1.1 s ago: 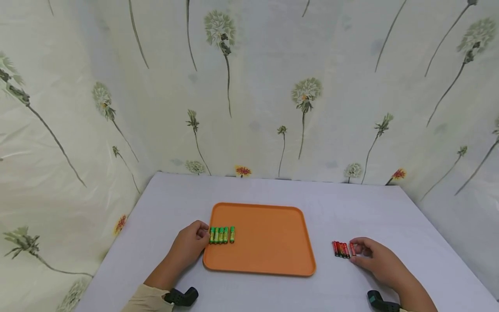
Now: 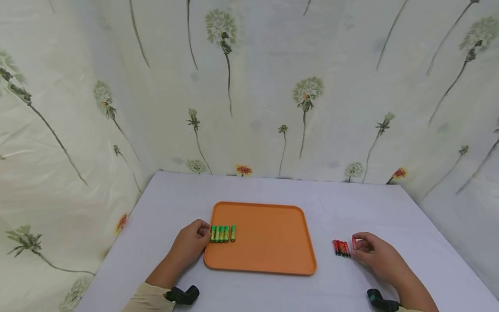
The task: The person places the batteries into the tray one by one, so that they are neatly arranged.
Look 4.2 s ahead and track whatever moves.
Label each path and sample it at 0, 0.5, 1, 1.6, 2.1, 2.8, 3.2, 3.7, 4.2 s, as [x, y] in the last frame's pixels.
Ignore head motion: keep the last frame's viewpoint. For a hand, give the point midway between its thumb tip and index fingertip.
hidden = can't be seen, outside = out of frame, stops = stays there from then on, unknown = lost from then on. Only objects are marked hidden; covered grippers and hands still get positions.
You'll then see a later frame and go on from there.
red and black battery: [354, 243] [346, 236] [326, 232] [299, 228] [277, 225] [256, 226] [245, 229] [240, 233] [236, 235]
right hand: [356, 240] [349, 234] [329, 231] [304, 228] [282, 225] [262, 226] [253, 229] [247, 234] [244, 235]

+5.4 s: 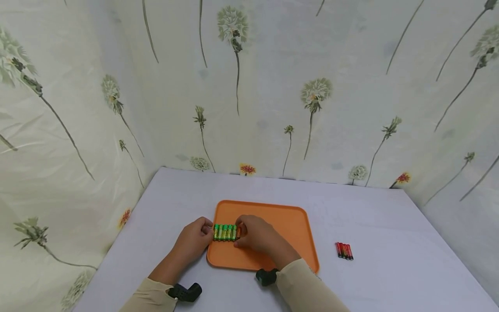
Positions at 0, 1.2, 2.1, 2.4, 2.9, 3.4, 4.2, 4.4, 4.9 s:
right hand: [245, 232] [258, 232] [315, 233] [341, 236] [352, 246] [353, 248] [354, 250] [356, 248] [358, 247]

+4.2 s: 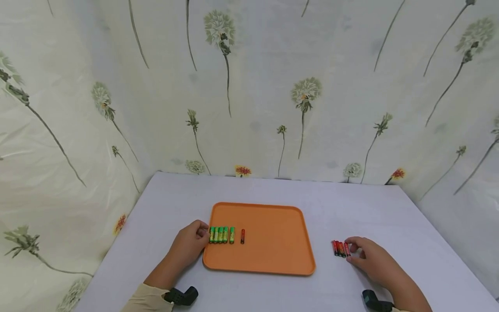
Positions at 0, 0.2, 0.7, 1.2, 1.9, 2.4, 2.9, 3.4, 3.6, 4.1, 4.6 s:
red and black battery: [347, 250] [349, 248] [350, 246] [344, 241] [308, 225] [281, 222] [259, 223] [242, 229] [243, 231] [241, 233] [238, 233]
right hand: [350, 247] [352, 246] [353, 244] [349, 240] [313, 225] [288, 221] [267, 222] [249, 229] [248, 231] [245, 234] [243, 234]

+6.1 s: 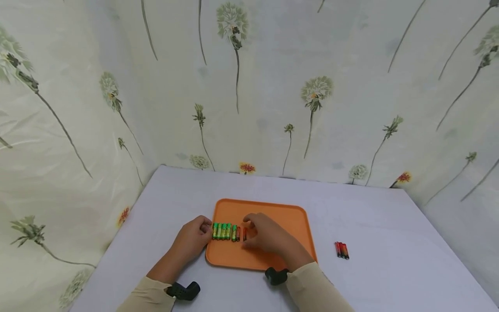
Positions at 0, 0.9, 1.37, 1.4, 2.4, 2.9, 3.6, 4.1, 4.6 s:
red and black battery: [345, 250] [345, 250] [345, 250] [345, 250] [345, 250] [346, 251] [348, 251] [346, 246] [325, 229]
right hand: [252, 230] [287, 234] [313, 236] [314, 237] [349, 248] [347, 248] [349, 248] [348, 244] [328, 229]

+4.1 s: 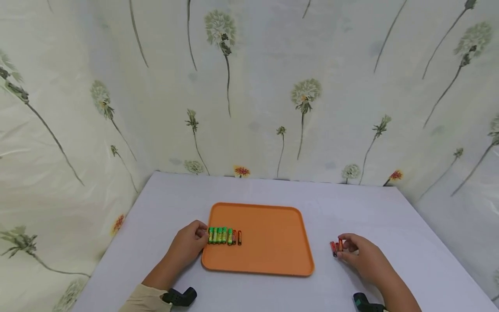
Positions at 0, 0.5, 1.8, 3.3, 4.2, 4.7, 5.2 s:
red and black battery: [341, 245] [319, 229] [249, 235] [239, 237] stops
right hand: [342, 243] [322, 228] [258, 234] [245, 237] [257, 236] [287, 233] [322, 235]

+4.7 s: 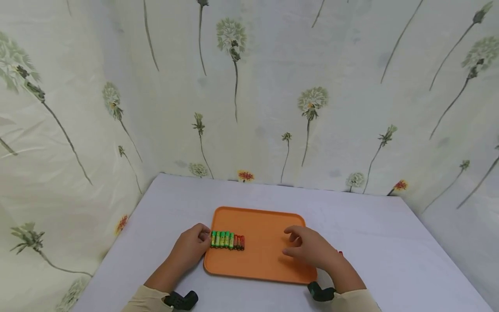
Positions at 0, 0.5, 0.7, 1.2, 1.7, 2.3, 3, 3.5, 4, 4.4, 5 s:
red and black battery: [342, 258] [342, 258] [342, 258] [346, 258] [347, 260] [346, 257] [335, 242] [308, 233] [283, 231] [263, 232] [246, 239]
right hand: [290, 239] [326, 243] [332, 244] [340, 252] [345, 255] [347, 252] [337, 238] [313, 231] [287, 229] [268, 230] [252, 238]

